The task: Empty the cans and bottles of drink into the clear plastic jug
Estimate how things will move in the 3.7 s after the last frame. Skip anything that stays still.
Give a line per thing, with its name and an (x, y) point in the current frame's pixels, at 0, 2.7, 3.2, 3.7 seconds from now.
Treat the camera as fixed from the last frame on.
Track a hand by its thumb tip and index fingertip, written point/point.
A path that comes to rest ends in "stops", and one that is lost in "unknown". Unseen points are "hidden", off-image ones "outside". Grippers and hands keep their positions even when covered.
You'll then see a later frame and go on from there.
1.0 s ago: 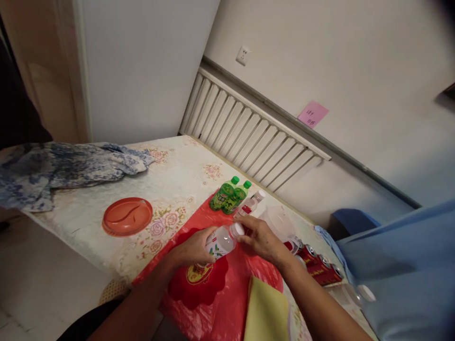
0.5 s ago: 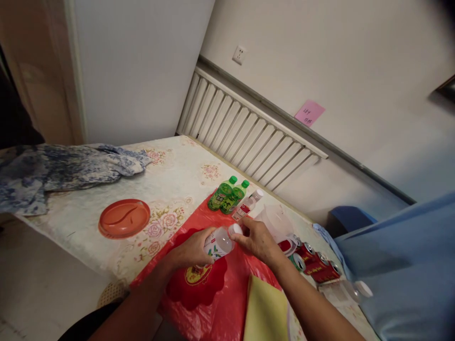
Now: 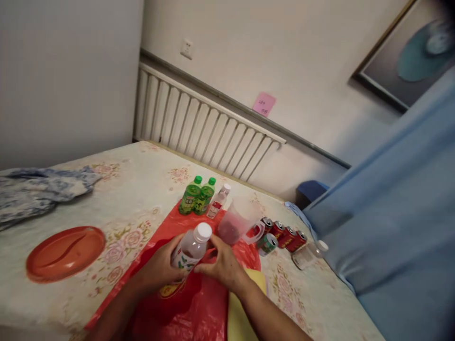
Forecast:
clear bottle with white leaf-print label: (191, 249) (304, 249) stops
right hand: (192, 270)/(198, 240) (295, 258)/(298, 260) stops

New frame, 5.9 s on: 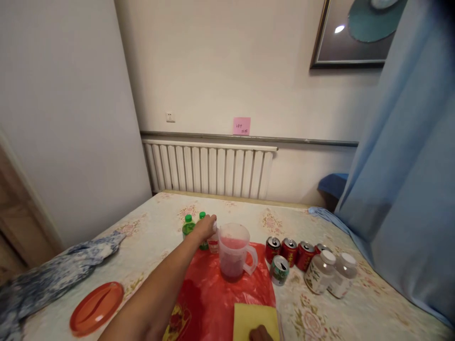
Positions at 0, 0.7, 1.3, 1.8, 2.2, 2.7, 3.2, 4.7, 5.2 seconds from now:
clear bottle with red label: (213, 240) (210, 274) (210, 273) (218, 276) (227, 331) outside outside (156, 320) (168, 296)
white bottle cap: (215, 224) (211, 247) (210, 251) (218, 247) (239, 283) (250, 332) outside outside outside
left hand: (217, 227)/(215, 222) (214, 258)/(212, 250) (215, 280)/(211, 252) (223, 289)/(215, 266) outside/(222, 314) outside outside (158, 336)/(152, 301) (168, 312)/(173, 278)

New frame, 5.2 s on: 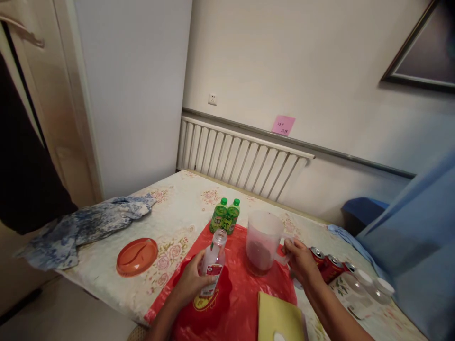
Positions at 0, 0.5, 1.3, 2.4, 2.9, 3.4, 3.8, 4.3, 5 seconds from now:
left hand: (216, 277)/(214, 249) (212, 278)/(216, 252) (212, 281)/(217, 255) stops
right hand: (285, 239)/(287, 249) (279, 228)/(284, 237) (272, 223)/(282, 230) (259, 220)/(274, 225) (258, 219)/(270, 225) (256, 218)/(271, 224) stops

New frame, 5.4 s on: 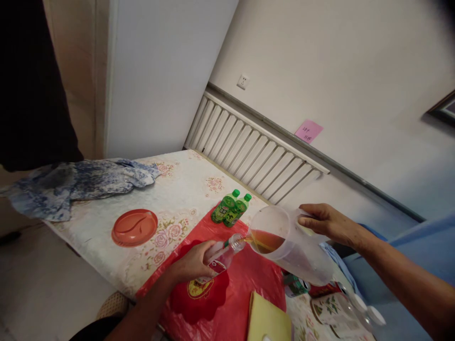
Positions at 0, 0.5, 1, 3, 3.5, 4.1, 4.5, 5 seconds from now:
white bottle cap: (267, 338) (267, 338) (267, 338) (267, 338) outside (253, 249) (252, 240) (246, 240)
clear plastic jug: (289, 245) (288, 245) (288, 244) (264, 228) stops
right hand: (296, 219)/(306, 228) (295, 220)/(304, 228) (294, 220)/(303, 228) (287, 255)/(283, 258) outside (254, 255)/(246, 245) (251, 248)/(242, 234) (246, 248)/(235, 238)

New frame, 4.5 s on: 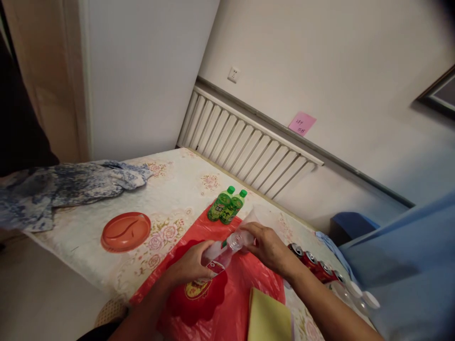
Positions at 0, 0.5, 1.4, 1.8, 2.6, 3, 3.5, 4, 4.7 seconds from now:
clear bottle with red label: (220, 258) (219, 257) (221, 258) (221, 256) (221, 257) (221, 251) (230, 260) (278, 303) (347, 331)
white bottle cap: (247, 238) (240, 239) (240, 237) (239, 238) (238, 238) (238, 234) (251, 243) (301, 278) (382, 318)
left hand: (213, 275)/(220, 250) (212, 275)/(220, 249) (215, 275)/(222, 251) (215, 275)/(222, 250) (215, 273)/(221, 249) (216, 271)/(222, 245) (226, 277)/(228, 247) (281, 328)/(273, 282) (286, 332)/(282, 323)
right hand: (247, 245)/(237, 232) (241, 246)/(230, 236) (239, 244)/(235, 239) (236, 249)/(232, 228) (233, 239)/(239, 242) (232, 256)/(233, 235) (224, 279)/(229, 254) (280, 330)/(283, 295) (347, 334)/(347, 321)

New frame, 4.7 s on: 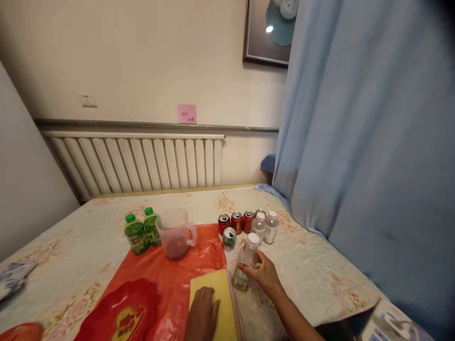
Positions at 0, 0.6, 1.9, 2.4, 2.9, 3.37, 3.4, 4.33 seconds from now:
clear bottle with red label: (246, 262) (246, 233) stops
white bottle cap: (253, 239) (251, 220) (245, 216) (244, 216) (245, 216) stops
right hand: (244, 266)/(247, 255) (242, 233)/(249, 231) (247, 249)/(247, 242) (247, 246)/(249, 243) (239, 243)/(249, 243) (241, 244)/(250, 243) (241, 244)/(250, 242) (248, 252)/(251, 248)

